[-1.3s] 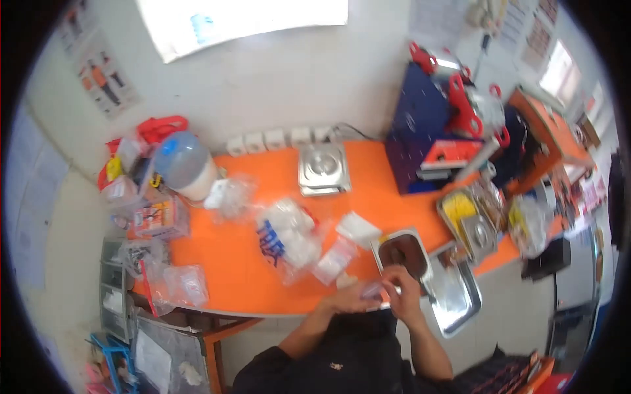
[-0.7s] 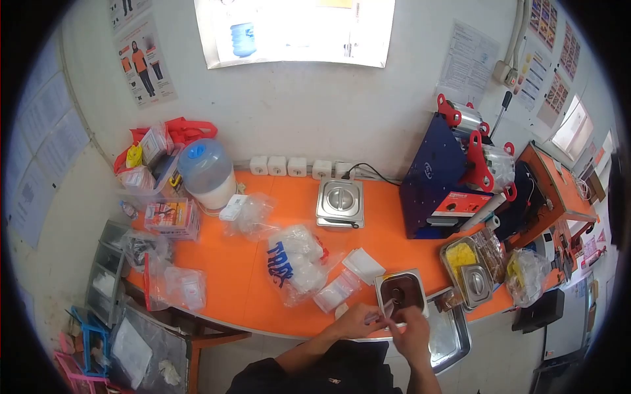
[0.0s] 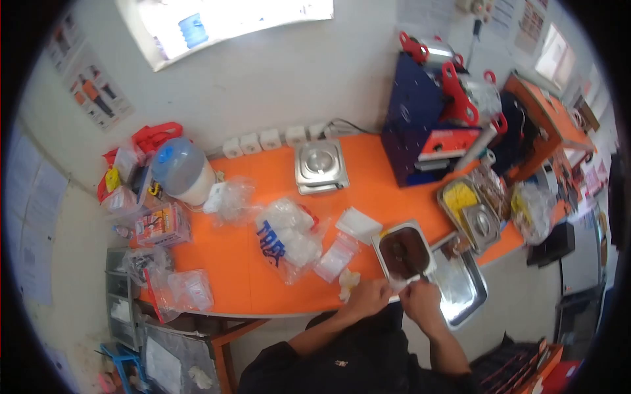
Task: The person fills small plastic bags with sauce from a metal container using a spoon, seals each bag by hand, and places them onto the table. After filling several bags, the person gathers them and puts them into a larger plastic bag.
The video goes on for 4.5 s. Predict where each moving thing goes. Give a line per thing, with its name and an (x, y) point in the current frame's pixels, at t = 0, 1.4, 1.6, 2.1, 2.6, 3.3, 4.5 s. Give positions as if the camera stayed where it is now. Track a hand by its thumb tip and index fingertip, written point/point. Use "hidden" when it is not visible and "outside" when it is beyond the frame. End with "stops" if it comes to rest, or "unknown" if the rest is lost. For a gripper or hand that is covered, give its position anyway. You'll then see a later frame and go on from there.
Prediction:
bunch of small empty plastic bags: hidden (358, 285) (358, 285) (356, 282) (354, 279) (353, 278) (356, 271)
small clear zip bag: (396, 289) (372, 280) (373, 281) (371, 278) (368, 272) (367, 271) (369, 267)
left hand: (390, 290)/(386, 290) (374, 290)/(376, 271) (373, 292)/(375, 272) (371, 288)/(373, 270) (368, 282)/(368, 264) (369, 279)/(367, 263) (373, 274)/(369, 258)
right hand: (404, 289)/(409, 295) (426, 266)/(425, 266) (418, 267)/(417, 267) (415, 263)/(416, 264) (420, 264)/(421, 262) (418, 266)/(419, 266) (426, 269)/(425, 266)

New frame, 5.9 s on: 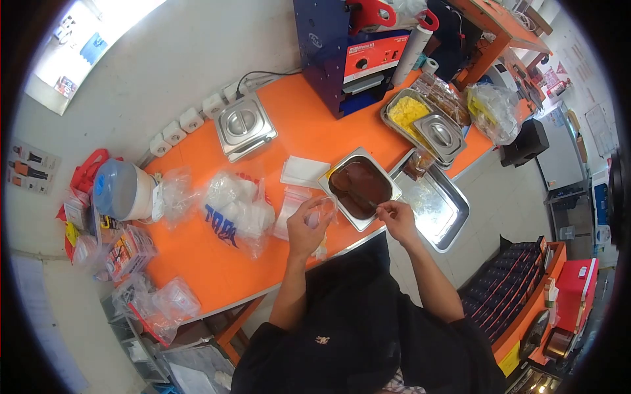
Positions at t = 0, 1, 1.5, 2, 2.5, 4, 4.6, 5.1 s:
black-handled sauce ladle: (360, 196) (384, 196) (390, 191) (388, 191) (382, 193) (369, 196) stops
bunch of small empty plastic bags: (313, 219) (335, 197) (343, 190) (342, 190) (334, 195) (355, 212) (354, 218) (357, 221)
small clear zip bag: (325, 208) (350, 189) (360, 180) (359, 179) (351, 183) (417, 171) (415, 166) (415, 166)
left hand: (332, 215)/(323, 198) (354, 194)/(345, 178) (363, 188)/(352, 170) (362, 185)/(351, 169) (354, 190)/(342, 176) (367, 209)/(365, 191) (369, 219)/(373, 203) (371, 225)/(374, 205)
right hand: (379, 209)/(379, 209) (396, 211)/(395, 211) (408, 209)/(410, 204) (408, 210)/(410, 204) (398, 210)/(399, 207) (422, 168)/(428, 164) (389, 176)/(391, 170) (384, 203)/(388, 197)

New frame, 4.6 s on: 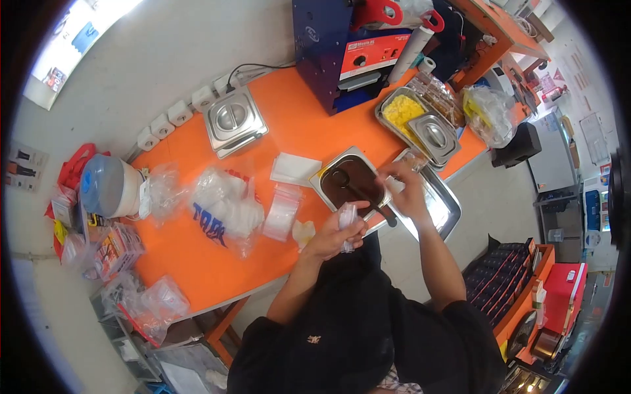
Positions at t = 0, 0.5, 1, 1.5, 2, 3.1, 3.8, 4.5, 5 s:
black-handled sauce ladle: (363, 197) (363, 197) (363, 197) (363, 197) (363, 197) (364, 198) (354, 197) (377, 181) (379, 192)
bunch of small empty plastic bags: (347, 222) (349, 223) (350, 239) (347, 251) hidden (316, 244) (306, 234) (315, 207) (327, 197)
small clear zip bag: hidden (370, 216) (362, 234) (357, 249) (367, 243) (333, 239) (323, 223) (332, 194) (344, 188)
left hand: (362, 223)/(367, 207) (364, 227)/(367, 208) (366, 244)/(360, 239) (369, 260)/(364, 260) (366, 246)/(364, 253) (345, 248)/(336, 227) (328, 230)/(319, 211) (335, 202)/(326, 184) (346, 194)/(335, 177)
right hand: (384, 179)/(386, 173) (379, 208)/(383, 203) (359, 243)/(368, 242) (364, 252)/(370, 263) (366, 252)/(371, 253) (382, 216)/(393, 214) (365, 206)/(366, 203) (390, 201)/(390, 198) (385, 207)/(385, 206)

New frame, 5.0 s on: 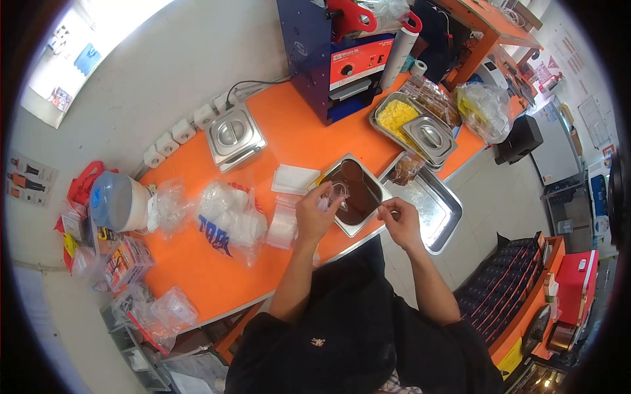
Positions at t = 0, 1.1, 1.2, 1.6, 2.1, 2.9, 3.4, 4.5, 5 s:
black-handled sauce ladle: (371, 194) (372, 194) (368, 200) (355, 201) stops
bunch of small empty plastic bags: (323, 203) (322, 203) (321, 206) (328, 219) (332, 220) (342, 224) (343, 228) (345, 242) (341, 244)
small clear zip bag: (337, 192) (337, 189) (337, 191) (359, 205) (365, 210) (403, 170) stops
left hand: (341, 199)/(330, 183) (343, 194)/(331, 181) (341, 196)/(329, 184) (354, 212)/(350, 199) (355, 210)/(355, 208) (352, 223)/(357, 208) (353, 230)/(361, 216) (365, 246)/(363, 245) (362, 239)/(356, 242)
right hand: (380, 209)/(381, 208) (379, 209)/(381, 204) (375, 212)/(378, 203) (371, 205)/(374, 200) (373, 211)/(384, 184) (413, 174)/(418, 167) (362, 205)/(363, 193) (366, 244)/(371, 247) (372, 242)/(382, 247)

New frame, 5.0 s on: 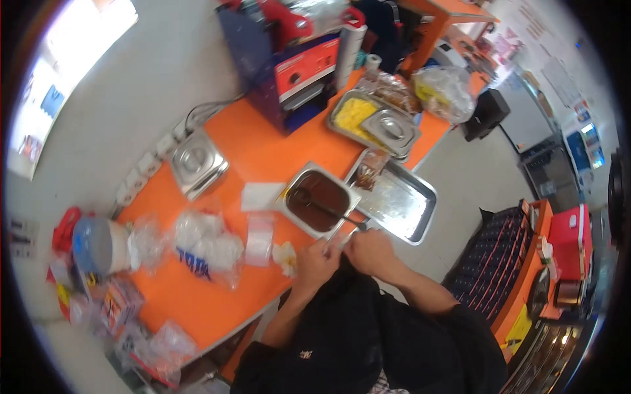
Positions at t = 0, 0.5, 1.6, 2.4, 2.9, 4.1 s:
black-handled sauce ladle: (330, 212) (330, 212) (313, 209) (331, 194) (331, 195) (321, 211)
bunch of small empty plastic bags: (313, 254) (307, 257) (277, 242) (290, 219) (293, 216) (291, 232)
small clear zip bag: (336, 243) (322, 245) (289, 228) (301, 205) (304, 200) (323, 216)
left hand: (335, 245)/(330, 249) (331, 249)/(319, 236) (295, 235)/(280, 218) (305, 211)/(290, 195) (310, 206)/(294, 191) (312, 221)/(308, 214)
right hand: (346, 246)/(357, 249) (335, 240)/(345, 242) (323, 213)/(324, 208) (342, 203)/(343, 198) (341, 208)/(341, 198) (336, 213)/(337, 206)

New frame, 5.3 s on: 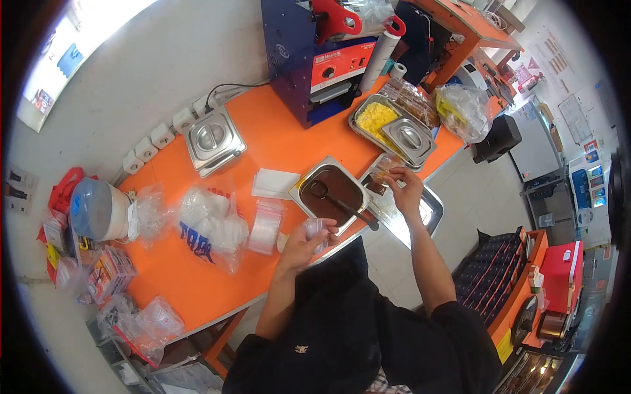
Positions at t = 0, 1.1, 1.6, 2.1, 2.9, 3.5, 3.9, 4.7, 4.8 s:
black-handled sauce ladle: (345, 207) (345, 207) (345, 207) (345, 207) (345, 207) (345, 207) (345, 207) (326, 204) (329, 203)
bunch of small empty plastic bags: (314, 231) (334, 243) (297, 251) (252, 255) (300, 259) (307, 259) (311, 259) (285, 241) (285, 236)
small clear zip bag: hidden (341, 235) (326, 241) (275, 248) (314, 245) (322, 249) (326, 252) (296, 231) (297, 228)
left hand: (327, 231)/(332, 219) (352, 262)/(351, 228) (315, 249)/(314, 244) (265, 246)/(266, 248) (315, 256)/(317, 263) (325, 244)/(313, 253) (332, 256)/(326, 239) (309, 238)/(296, 221) (309, 233)/(297, 218)
right hand: (386, 177)/(393, 170) (346, 239)/(347, 233) (330, 241)/(326, 229) (289, 259)/(285, 251) (316, 252)/(321, 254) (329, 241)/(341, 243) (331, 250)/(340, 250) (339, 208)/(340, 205) (338, 209)/(339, 205)

